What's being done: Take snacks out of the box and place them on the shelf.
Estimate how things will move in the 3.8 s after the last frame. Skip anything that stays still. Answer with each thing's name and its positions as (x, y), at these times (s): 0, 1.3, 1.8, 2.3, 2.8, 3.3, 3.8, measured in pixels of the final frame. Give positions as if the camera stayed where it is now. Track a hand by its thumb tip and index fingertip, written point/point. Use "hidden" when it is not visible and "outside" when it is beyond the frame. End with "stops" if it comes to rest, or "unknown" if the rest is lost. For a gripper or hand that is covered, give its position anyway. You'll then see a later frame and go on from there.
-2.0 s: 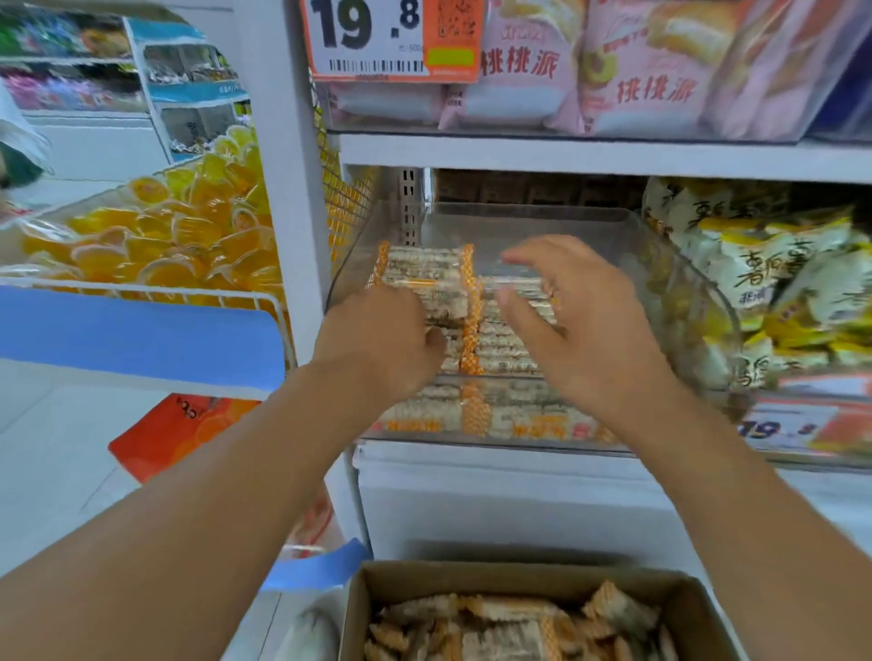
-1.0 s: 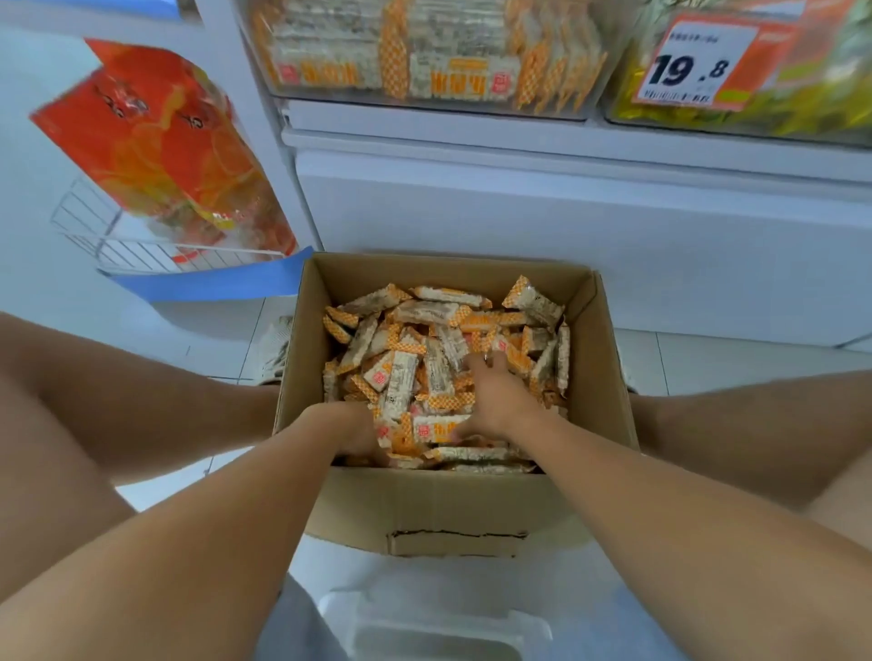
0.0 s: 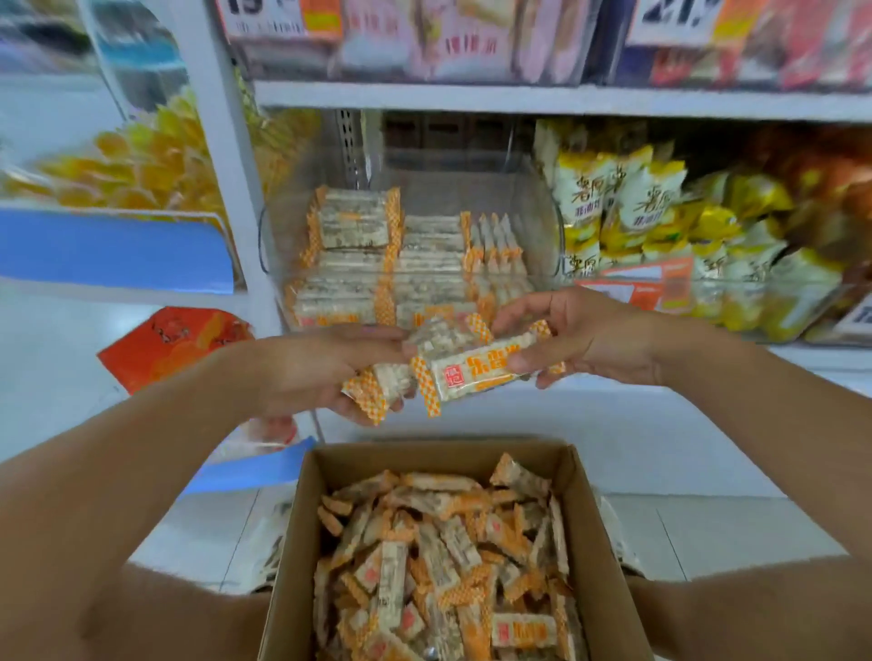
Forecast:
bunch of orange-and-white snack bars: (443, 365) (368, 237) (366, 246) (367, 245) (369, 245) (366, 246) (359, 246)
left hand: (422, 348)/(424, 344) (357, 244)/(353, 215) (334, 253)/(343, 205) (356, 256)/(351, 206) (345, 259)/(361, 205) (336, 263)/(347, 197) (310, 252)/(333, 225)
right hand: (514, 365)/(493, 331) (354, 253)/(360, 214) (380, 250)/(387, 203) (378, 265)/(384, 235) (374, 254)/(379, 219) (372, 247)/(396, 203) (362, 252)/(394, 230)

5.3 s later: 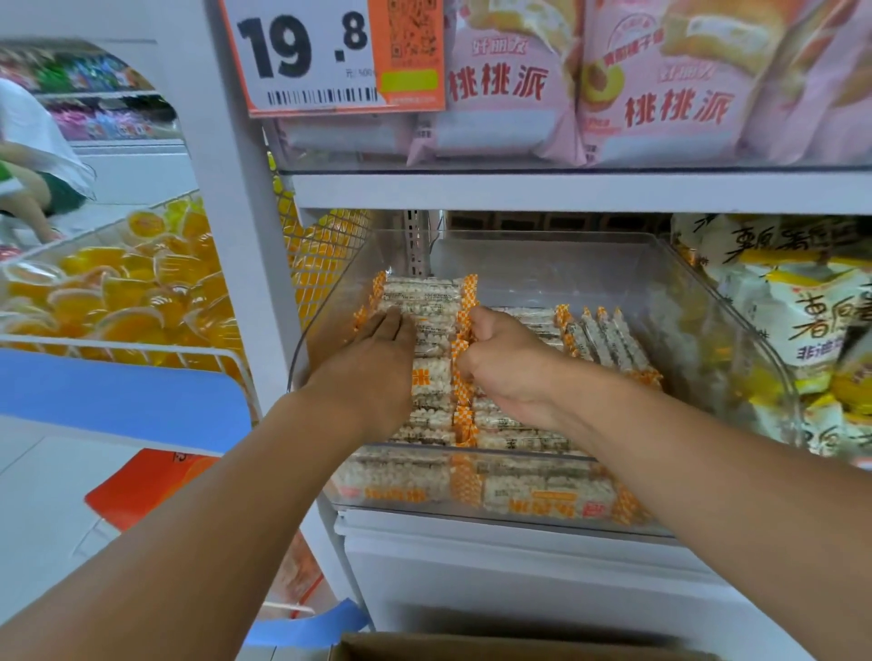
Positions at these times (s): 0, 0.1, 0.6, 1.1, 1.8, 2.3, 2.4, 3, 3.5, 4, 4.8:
bunch of orange-and-white snack bars: (432, 358) (432, 357) hidden hidden hidden (405, 382) (405, 382) hidden hidden hidden hidden
bunch of orange-and-white snack bars: hidden hidden hidden hidden outside outside outside (662, 565) (482, 309) (433, 395) (416, 411)
left hand: (390, 370)/(407, 299) (389, 367)/(406, 299) (445, 386)/(452, 366) outside outside outside outside (643, 453)/(521, 402) (450, 250)/(438, 279) (441, 397)/(444, 326) (405, 425)/(407, 361)
right hand: (467, 373)/(472, 318) (473, 377)/(468, 326) (576, 519)/(529, 511) outside outside outside outside outside/(609, 425) (473, 383)/(492, 299) (445, 427)/(419, 343) (439, 408)/(457, 382)

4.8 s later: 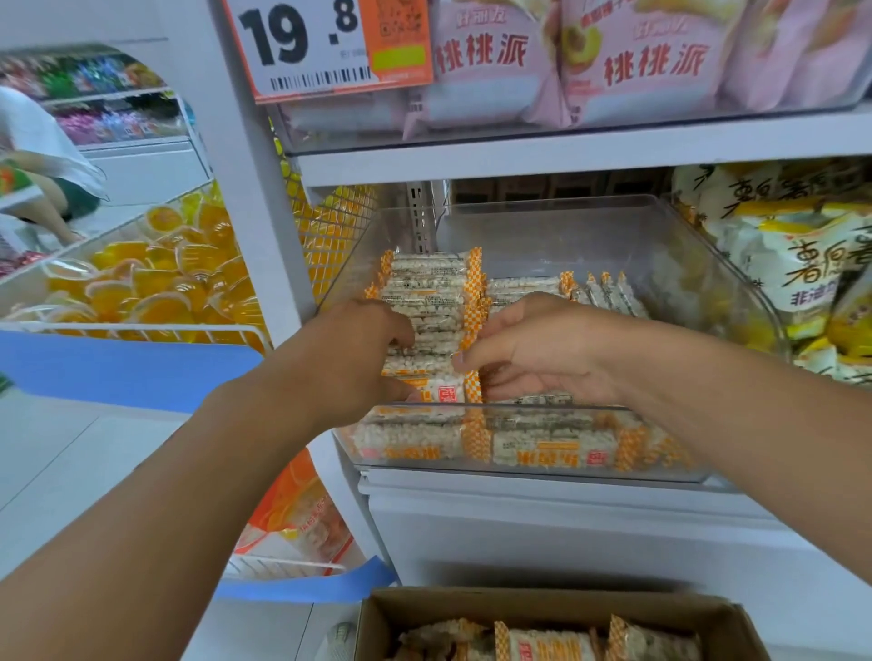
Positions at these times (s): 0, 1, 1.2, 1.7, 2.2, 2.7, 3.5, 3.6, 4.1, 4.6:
bunch of orange-and-white snack bars: (425, 373) (405, 411) (405, 411) (405, 411) (405, 411) (405, 411) (405, 411) (405, 411) (405, 411) hidden
bunch of orange-and-white snack bars: hidden hidden hidden hidden hidden outside outside outside (662, 593) (615, 358)
left hand: (417, 390)/(416, 332) (567, 466)/(497, 486) outside outside outside outside outside outside outside/(677, 506) (646, 432)/(630, 328)
right hand: (447, 371)/(464, 348) (562, 547)/(610, 591) outside outside/(656, 642) outside outside outside outside (756, 468)/(662, 483) (672, 359)/(647, 267)

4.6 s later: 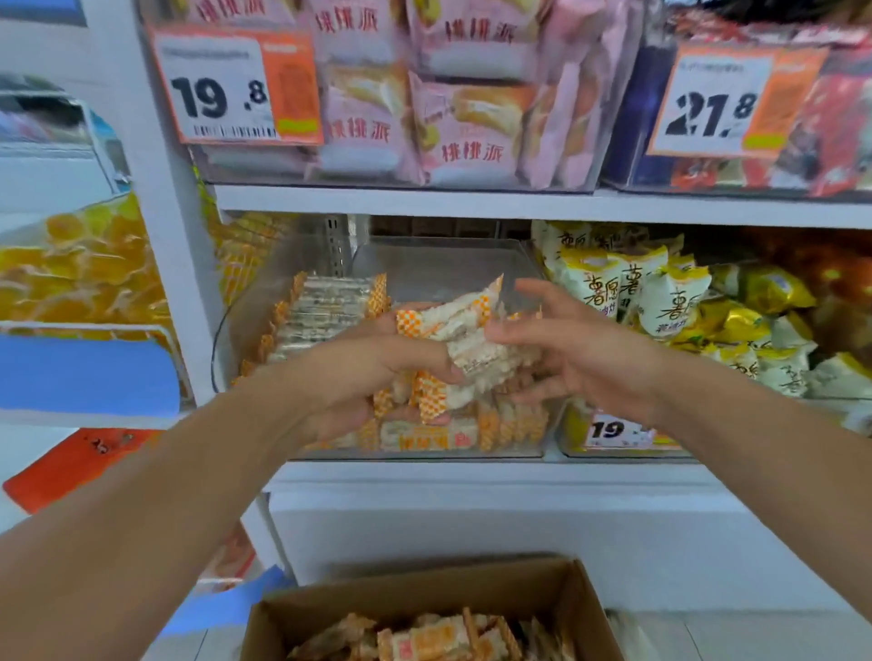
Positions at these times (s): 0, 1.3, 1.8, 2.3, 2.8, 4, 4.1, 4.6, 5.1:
bunch of orange-and-white snack bars: (456, 349) (423, 325) (436, 293) (420, 299) (422, 298) hidden hidden (430, 296) (430, 296)
orange-and-white snack bar: hidden hidden hidden hidden hidden hidden hidden outside (451, 522)
left hand: (464, 394)/(473, 330) (413, 303)/(413, 280) (342, 396)/(368, 326) (315, 398)/(350, 347) (312, 391)/(345, 341) outside outside outside (341, 553)/(375, 527)
right hand: (482, 344)/(487, 288) (407, 362)/(426, 296) (420, 329)/(451, 274) (419, 328)/(415, 258) (432, 321)/(437, 275) outside outside outside (484, 514)/(463, 461)

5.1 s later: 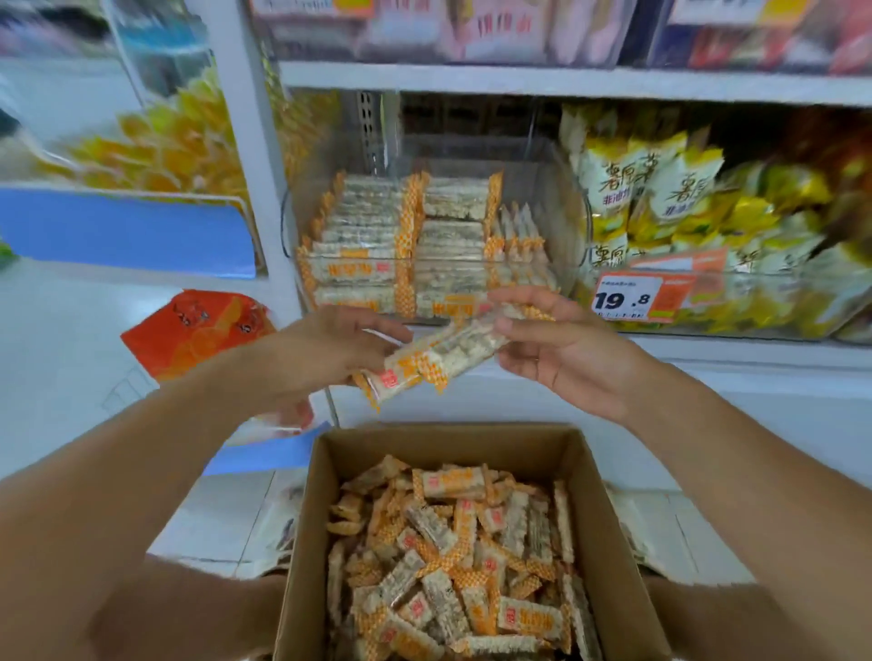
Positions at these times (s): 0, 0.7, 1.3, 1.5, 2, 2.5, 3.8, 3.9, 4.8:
orange-and-white snack bar: (395, 376) (370, 170) (357, 199) (353, 218) (375, 213) (369, 195) (440, 205) (438, 207) (459, 216)
orange-and-white snack bar: (471, 343) (400, 232) (406, 238) (414, 234) (413, 248) (365, 252) hidden hidden hidden
left hand: (388, 366)/(413, 352) (343, 154)/(359, 147) (329, 179)/(342, 176) (332, 199)/(345, 195) (343, 192)/(355, 182) (342, 174)/(349, 166) (401, 224)/(383, 204) (404, 233)/(383, 205) (421, 177)/(392, 214)
right hand: (498, 332)/(483, 305) (420, 230)/(427, 217) (430, 230)/(425, 216) (434, 230)/(434, 218) (442, 245)/(433, 232) (388, 252)/(387, 245) (420, 214)/(441, 176) (420, 212)/(439, 176) (497, 176)/(494, 200)

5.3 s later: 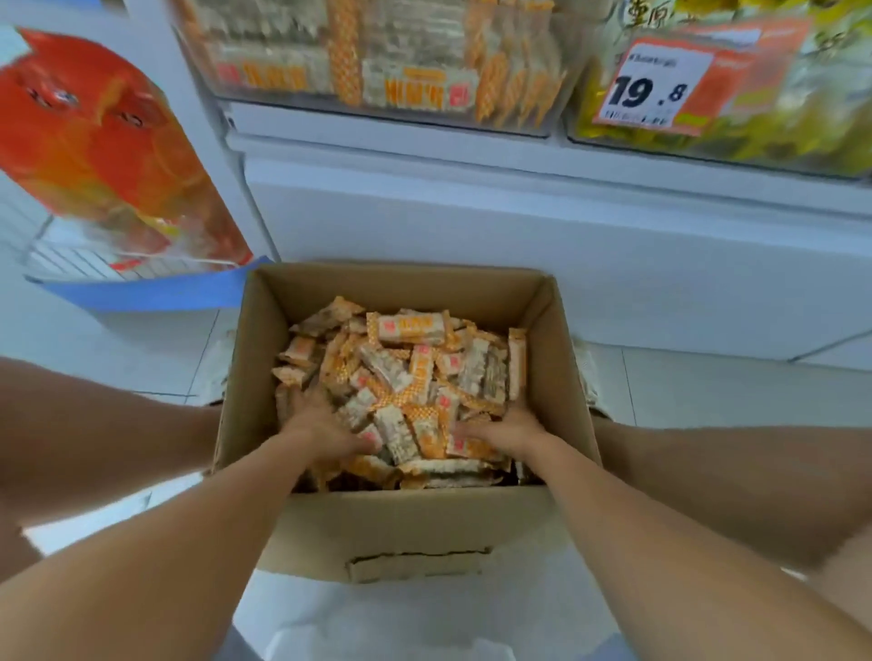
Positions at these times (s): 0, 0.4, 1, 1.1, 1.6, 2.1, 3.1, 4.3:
bunch of orange-and-white snack bars: hidden hidden (414, 388) (420, 372) outside outside outside outside
left hand: (383, 440)/(313, 372) (366, 466)/(343, 415) (369, 365)/(332, 380) (360, 326)/(337, 349) outside outside outside outside
right hand: (443, 428)/(506, 396) (446, 485)/(480, 442) (436, 402)/(491, 426) (454, 375)/(477, 406) outside/(520, 31) outside outside outside

